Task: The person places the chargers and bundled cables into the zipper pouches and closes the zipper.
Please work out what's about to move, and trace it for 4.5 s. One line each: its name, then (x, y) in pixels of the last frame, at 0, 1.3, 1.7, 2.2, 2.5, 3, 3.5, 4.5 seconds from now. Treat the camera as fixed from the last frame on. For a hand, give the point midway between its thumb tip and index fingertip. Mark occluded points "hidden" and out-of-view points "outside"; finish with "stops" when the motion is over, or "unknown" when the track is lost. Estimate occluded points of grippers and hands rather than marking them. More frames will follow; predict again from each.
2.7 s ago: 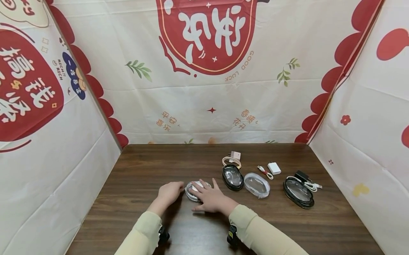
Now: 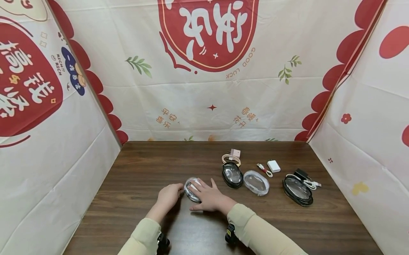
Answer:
white-rimmed clear zipper pouch: (195, 189) (197, 187) (195, 185) (192, 177) (191, 174) (187, 166) stops
left hand: (189, 192) (199, 200) (194, 191) (190, 179) (187, 172) (183, 164) (180, 165) (220, 176)

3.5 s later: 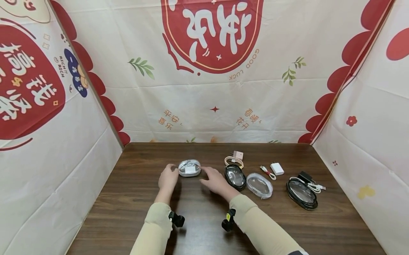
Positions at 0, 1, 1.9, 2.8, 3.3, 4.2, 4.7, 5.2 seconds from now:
black-rimmed clear zipper pouch: (235, 177) (234, 177) (232, 178) (218, 188) (212, 194) (212, 192) (211, 192) (208, 191)
left hand: (183, 167) (223, 179) (233, 185) (214, 185) (209, 190) (207, 189) (206, 185) (204, 183)
right hand: (207, 173) (240, 178) (239, 181) (227, 190) (222, 195) (227, 186) (224, 198) (221, 202)

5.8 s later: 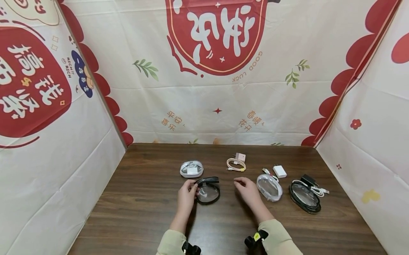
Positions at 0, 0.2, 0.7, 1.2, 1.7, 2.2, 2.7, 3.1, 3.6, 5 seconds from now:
coiled pink cable: (236, 164) (236, 164) (236, 165) (235, 168) (234, 171) (235, 175) (232, 183) (224, 192) (217, 194) (213, 194)
right hand: (241, 181) (244, 175) (245, 170) (245, 174) (244, 178) (246, 181) (245, 187) (237, 195) (231, 196) (226, 195)

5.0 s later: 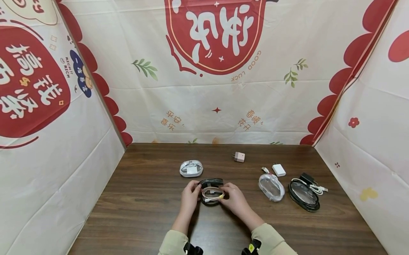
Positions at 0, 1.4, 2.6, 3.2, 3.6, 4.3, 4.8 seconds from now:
coiled pink cable: (213, 193) (218, 186) stops
pink charger plug: (240, 157) (240, 157) (239, 157) (236, 162) (238, 169) (230, 190) (224, 196)
right hand: (226, 194) (244, 164) (246, 158) (245, 162) (247, 169) (239, 190) (234, 196)

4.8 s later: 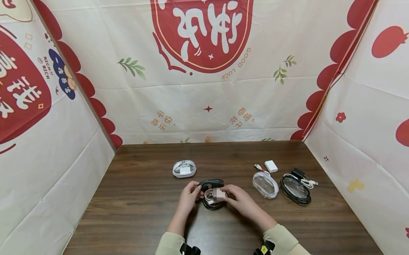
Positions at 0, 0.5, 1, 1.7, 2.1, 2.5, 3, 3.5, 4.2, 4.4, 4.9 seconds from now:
left hand: (208, 187) (208, 187) (208, 188) (205, 190) (204, 189) (207, 190) (208, 192) (208, 193) (208, 194) (208, 195) (206, 200)
right hand: (228, 194) (225, 194) (230, 192) (228, 185) (219, 193) (216, 198) (217, 200) (216, 202) (216, 206) stops

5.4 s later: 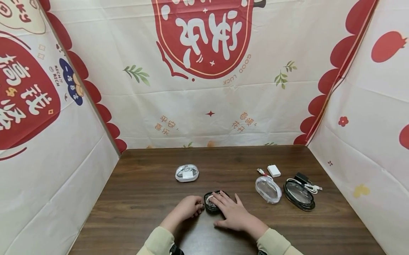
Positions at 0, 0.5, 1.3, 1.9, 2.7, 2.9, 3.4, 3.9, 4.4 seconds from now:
left hand: (209, 208) (210, 212) (208, 197) (207, 197) (208, 203) (209, 205) (208, 201) (211, 191) (210, 192)

